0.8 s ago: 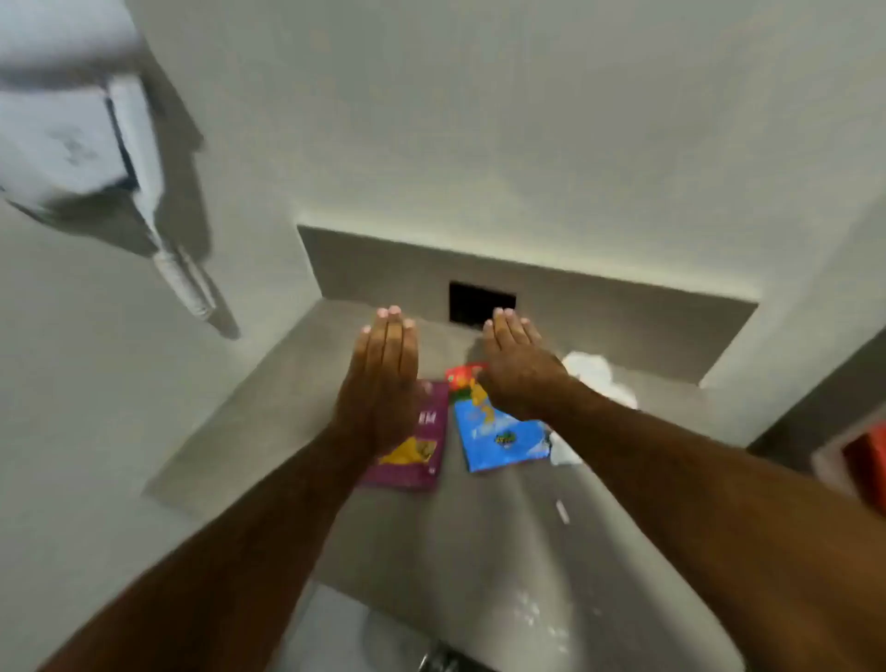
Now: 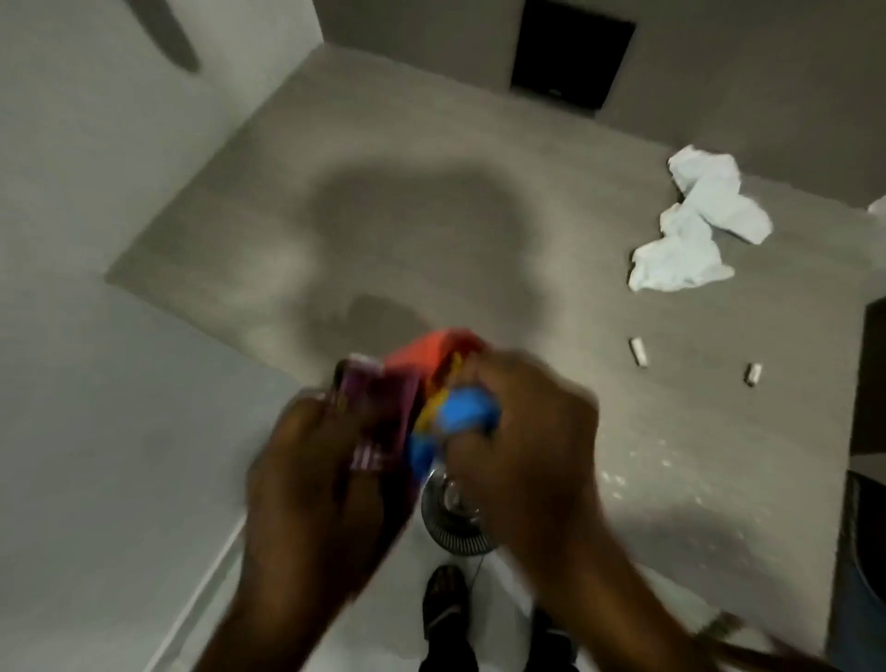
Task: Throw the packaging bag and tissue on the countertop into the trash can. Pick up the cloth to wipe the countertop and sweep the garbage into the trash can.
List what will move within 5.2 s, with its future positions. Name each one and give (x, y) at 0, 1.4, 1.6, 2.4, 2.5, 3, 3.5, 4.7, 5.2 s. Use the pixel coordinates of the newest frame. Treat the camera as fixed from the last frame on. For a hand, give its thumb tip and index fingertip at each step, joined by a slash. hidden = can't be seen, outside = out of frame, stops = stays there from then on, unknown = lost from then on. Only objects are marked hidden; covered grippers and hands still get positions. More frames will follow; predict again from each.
purple snack bag: (377, 413) (465, 515) (465, 515) (465, 515) (465, 515) (465, 515) (465, 515) hidden hidden
blue and red snack bag: (448, 395) (495, 521) (495, 521) (495, 521) (495, 521) (495, 521) (495, 521) hidden hidden
crumpled white tissue: (695, 222) (695, 222) (676, 238) (470, 582) (471, 561) (481, 522) stops
left hand: (378, 429)/(378, 426) (637, 260)/(631, 240) (682, 276)/(692, 219) (454, 596)/(458, 579) (453, 578)/(456, 566) (442, 550)/(447, 539) (649, 357)/(688, 336) (466, 555)/(453, 521) outside
right hand: (447, 424)/(440, 402) (727, 272)/(722, 243) (708, 267)/(704, 175) (476, 615)/(488, 603) (486, 569)/(498, 570) (473, 537)/(463, 530) (769, 390)/(746, 371) (507, 569)/(498, 539) outside

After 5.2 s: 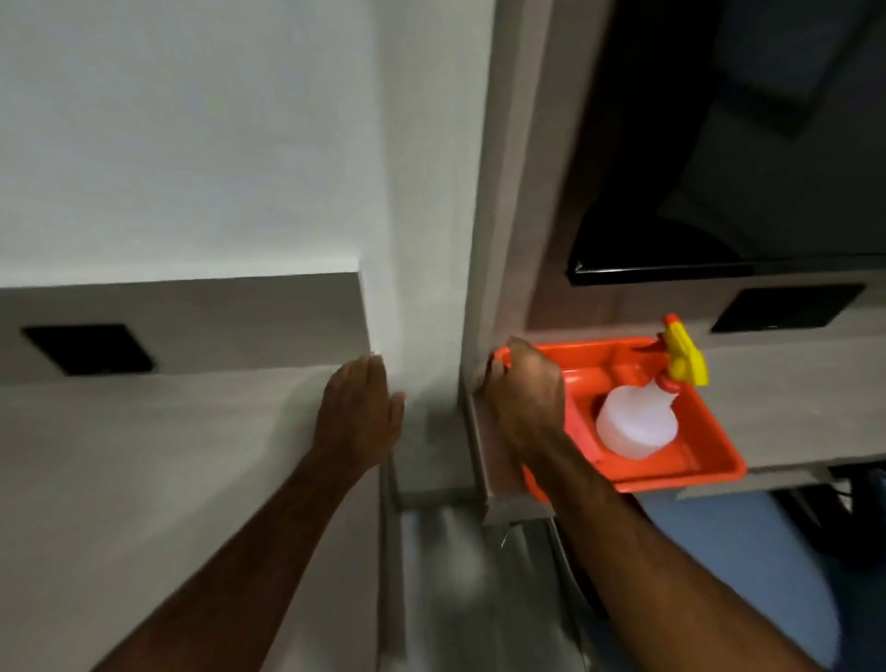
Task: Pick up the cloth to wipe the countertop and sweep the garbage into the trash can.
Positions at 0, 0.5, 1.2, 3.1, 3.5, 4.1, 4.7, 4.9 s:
red cleaning cloth: (579, 423) (549, 391) outside outside (146, 664) outside outside outside
left hand: (393, 395)/(371, 376) (400, 424)/(363, 392) outside outside outside outside outside outside
right hand: (499, 365)/(502, 368) (540, 415)/(544, 407) outside outside outside outside outside outside

